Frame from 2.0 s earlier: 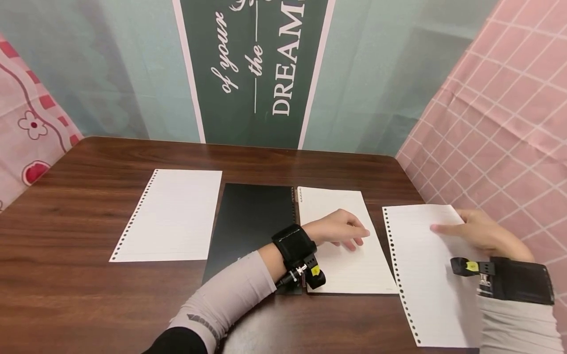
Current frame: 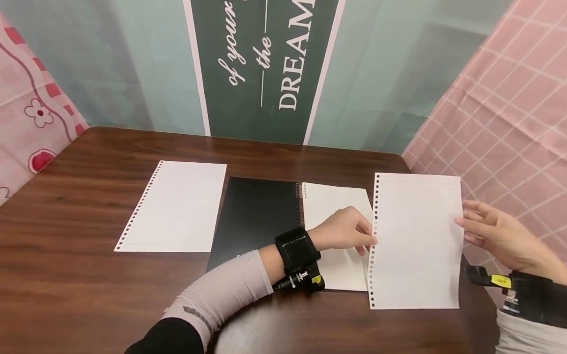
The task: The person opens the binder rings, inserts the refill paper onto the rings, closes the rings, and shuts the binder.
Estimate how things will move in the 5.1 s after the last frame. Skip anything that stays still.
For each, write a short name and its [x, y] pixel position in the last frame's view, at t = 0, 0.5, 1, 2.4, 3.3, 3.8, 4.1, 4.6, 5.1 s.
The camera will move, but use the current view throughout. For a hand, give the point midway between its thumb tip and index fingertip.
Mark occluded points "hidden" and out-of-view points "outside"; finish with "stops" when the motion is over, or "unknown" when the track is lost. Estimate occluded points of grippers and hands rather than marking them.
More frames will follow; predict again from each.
white punched refill sheet: [416, 240] [399, 230] [379, 220] [358, 222] [352, 222] [350, 224] stops
left hand: [381, 249] [366, 239] [342, 224] [321, 225] stops

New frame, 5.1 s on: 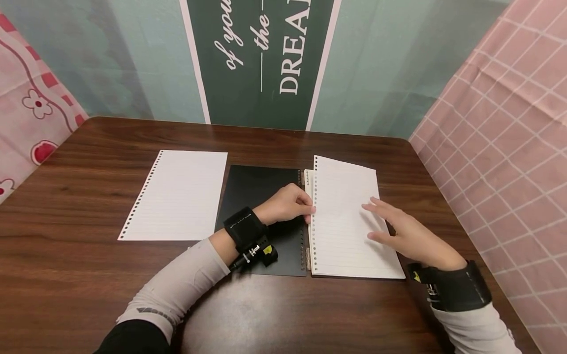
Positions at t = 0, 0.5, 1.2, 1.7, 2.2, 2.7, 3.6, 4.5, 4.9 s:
left hand: [320, 215] [320, 215] [316, 216] [321, 226] [321, 259] [320, 263] [318, 264] [322, 266] [330, 244]
right hand: [373, 223] [366, 235] stops

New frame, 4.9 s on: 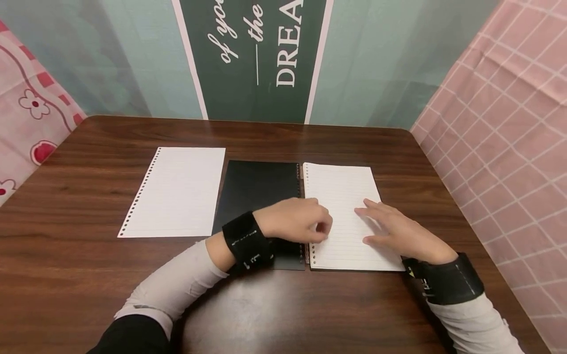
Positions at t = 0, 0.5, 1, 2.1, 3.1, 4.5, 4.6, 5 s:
left hand: [328, 238] [325, 198] [317, 176] [318, 172] [317, 171] [313, 175] stops

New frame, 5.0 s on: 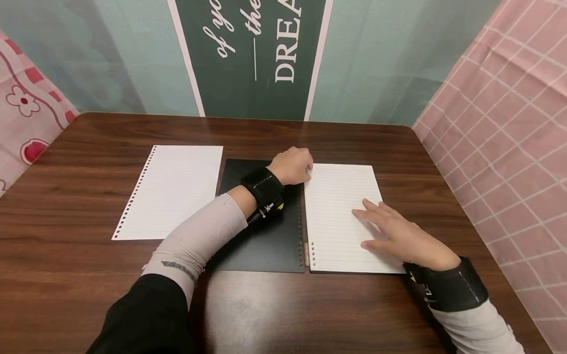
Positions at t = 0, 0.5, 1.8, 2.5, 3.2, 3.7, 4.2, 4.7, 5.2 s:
left hand: [309, 174] [315, 174] [312, 170] [285, 160] [264, 160] [246, 158] [221, 154] [193, 150] [169, 152]
right hand: [365, 230] [365, 232] [368, 221] [370, 207] [356, 197] [340, 192] [323, 185] [305, 177] [287, 173]

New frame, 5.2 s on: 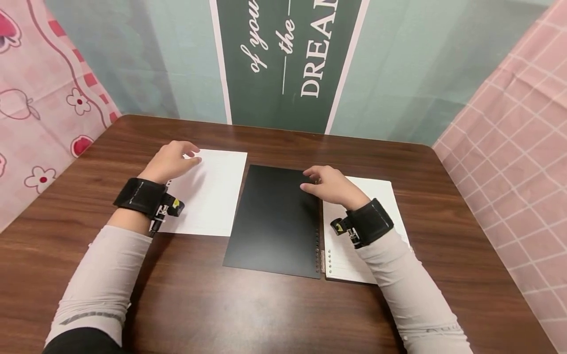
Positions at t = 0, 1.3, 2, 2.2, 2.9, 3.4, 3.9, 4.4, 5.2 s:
white punched refill sheet: [202, 191] [202, 191] [197, 196] [197, 195] [194, 192] [190, 192] [180, 180] [176, 167] [195, 163]
left hand: [202, 154] [188, 168] [185, 175] [184, 175] [181, 173] [165, 174] [151, 156] [142, 141] [163, 138]
right hand: [309, 180] [274, 176] [266, 181] [264, 180] [255, 181] [248, 180] [244, 182] [240, 183] [238, 185]

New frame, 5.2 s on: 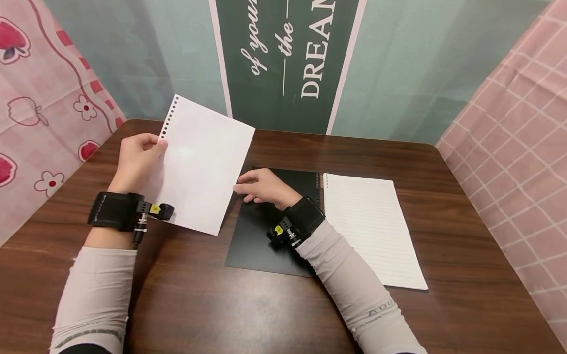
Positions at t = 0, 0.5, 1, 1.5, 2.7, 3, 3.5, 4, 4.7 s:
white punched refill sheet: [198, 165] [206, 162] [210, 157] [219, 161] [241, 171] [247, 173] [260, 174] [274, 178] [302, 187]
left hand: [166, 140] [174, 139] [177, 135] [186, 140] [205, 161] [211, 163] [224, 167] [237, 173] [265, 180]
right hand: [240, 185] [239, 175] [242, 166] [255, 161] [277, 160] [283, 161] [297, 162] [313, 165] [343, 174]

